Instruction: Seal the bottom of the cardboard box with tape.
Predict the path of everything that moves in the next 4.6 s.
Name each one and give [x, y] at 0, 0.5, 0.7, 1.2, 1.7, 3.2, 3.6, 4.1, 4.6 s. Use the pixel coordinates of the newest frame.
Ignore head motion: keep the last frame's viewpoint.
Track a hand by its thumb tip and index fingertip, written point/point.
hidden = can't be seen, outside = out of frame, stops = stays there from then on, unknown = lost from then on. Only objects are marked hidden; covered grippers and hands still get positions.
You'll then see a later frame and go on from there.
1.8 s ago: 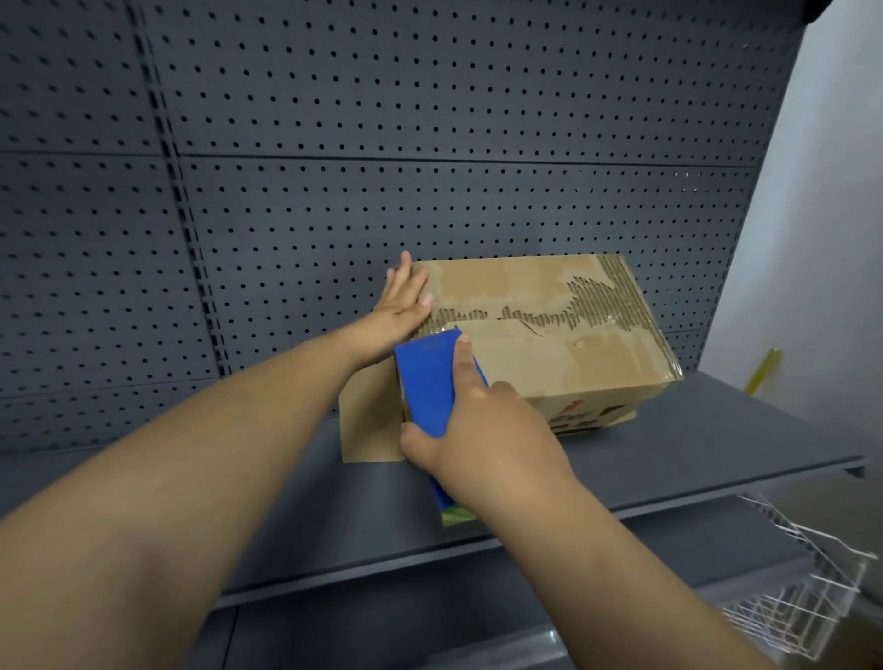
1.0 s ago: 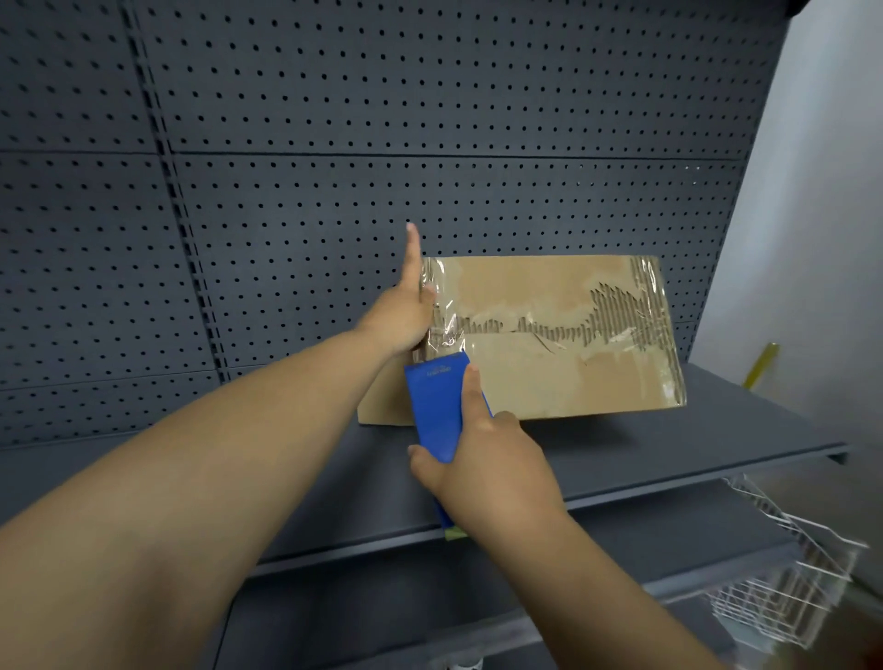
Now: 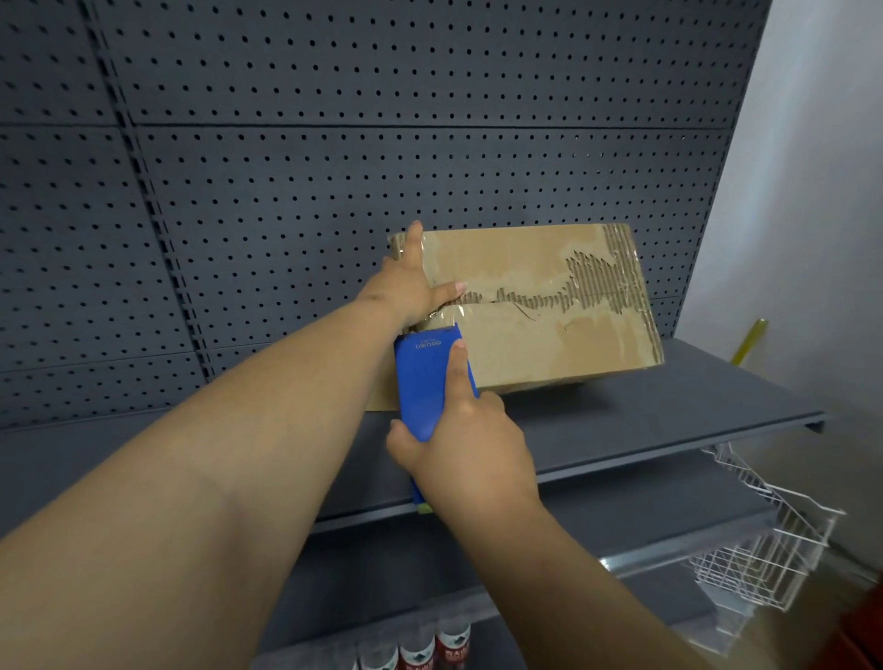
blue tape dispenser: [430, 403] [459, 413] [461, 403] [445, 389] [447, 389] [455, 388] [454, 393] [454, 430] [456, 430]
left hand: [461, 284]/[412, 221] [462, 274]/[411, 214] [460, 267]/[410, 211] [463, 255]/[408, 207] [425, 290]/[428, 250] [433, 274]/[427, 246] [425, 257]/[408, 254] [421, 269]/[402, 249] [438, 272]/[437, 248]
right hand: [393, 419]/[457, 336] [423, 417]/[489, 324] [419, 411]/[487, 317] [408, 392]/[470, 309] [415, 389]/[472, 309] [420, 384]/[483, 307] [421, 402]/[483, 321] [415, 450]/[480, 358] [419, 432]/[483, 358]

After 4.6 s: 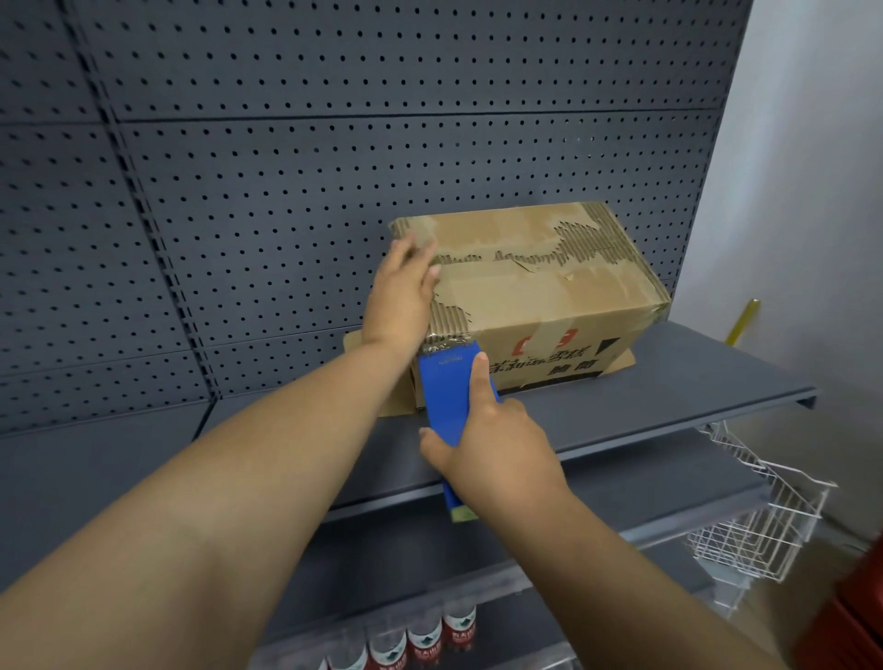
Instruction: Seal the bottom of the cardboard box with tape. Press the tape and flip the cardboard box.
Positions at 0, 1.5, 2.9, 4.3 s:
blue tape dispenser: [455, 417] [461, 430] [467, 454] [683, 202]
left hand: [432, 262]/[431, 238] [477, 329]/[466, 272] [480, 327]/[470, 270] [606, 245]/[586, 229]
right hand: [419, 421]/[480, 346] [433, 453]/[485, 353] [420, 422]/[453, 403] [689, 172]/[710, 127]

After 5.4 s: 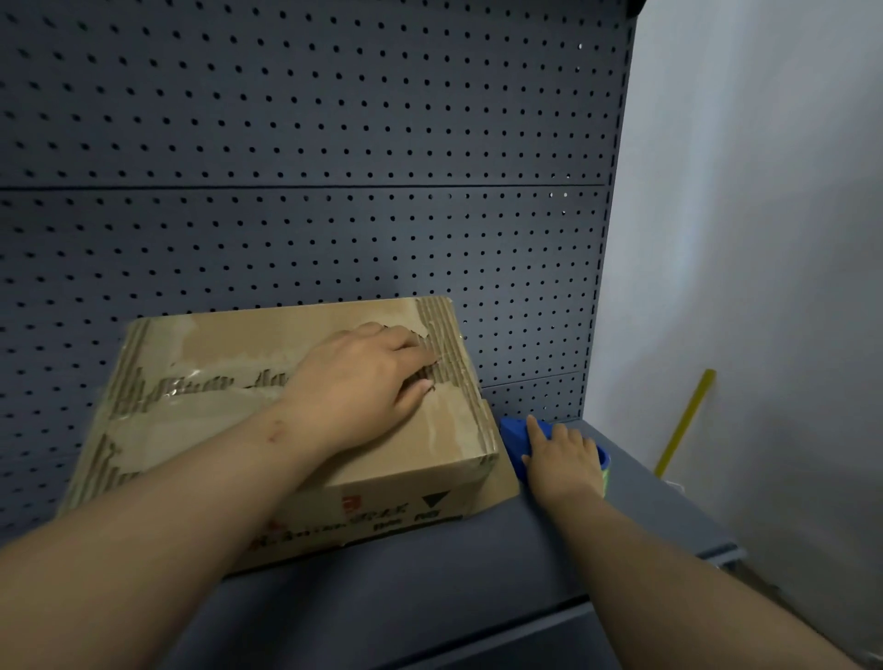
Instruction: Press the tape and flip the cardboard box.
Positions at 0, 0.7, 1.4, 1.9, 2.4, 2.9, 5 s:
brown cardboard box: [290, 428] [304, 444] [288, 450] [285, 452] [279, 452] [283, 451] [298, 499]
blue tape dispenser: [545, 449] hidden hidden hidden hidden hidden [505, 507]
left hand: [437, 371]/[445, 341] [187, 416]/[152, 364] [166, 486]/[57, 424] [161, 501]/[68, 426] [163, 578]/[29, 445] [10, 517]/[60, 455] [76, 384]/[75, 388]
right hand: [526, 445]/[535, 406] [206, 315]/[208, 270] [76, 368]/[123, 366] [84, 363]/[132, 358] [73, 364]/[125, 359] [68, 364]/[99, 341] [455, 338]/[441, 351]

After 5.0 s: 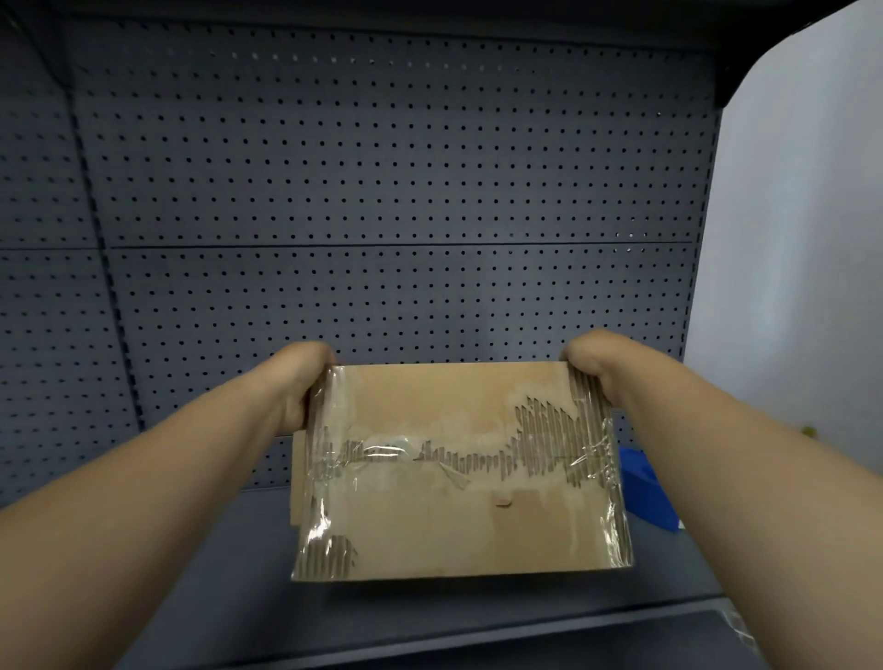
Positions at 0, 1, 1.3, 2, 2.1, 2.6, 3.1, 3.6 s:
brown cardboard box: [462, 470] [353, 473] [351, 441] [352, 459] [351, 460] [350, 456] stops
left hand: [329, 374]/[338, 375] [234, 376]/[232, 404] [222, 381]/[216, 391] [205, 416]/[224, 445] [210, 415]/[224, 450] [229, 330]/[223, 344] [161, 329]/[197, 363] [163, 332]/[220, 339]
right hand: [573, 362]/[566, 371] [450, 354]/[491, 389] [448, 374]/[463, 373] [458, 418]/[484, 439] [462, 411]/[487, 429] [461, 334]/[479, 342] [528, 335]/[495, 352] [520, 328]/[474, 340]

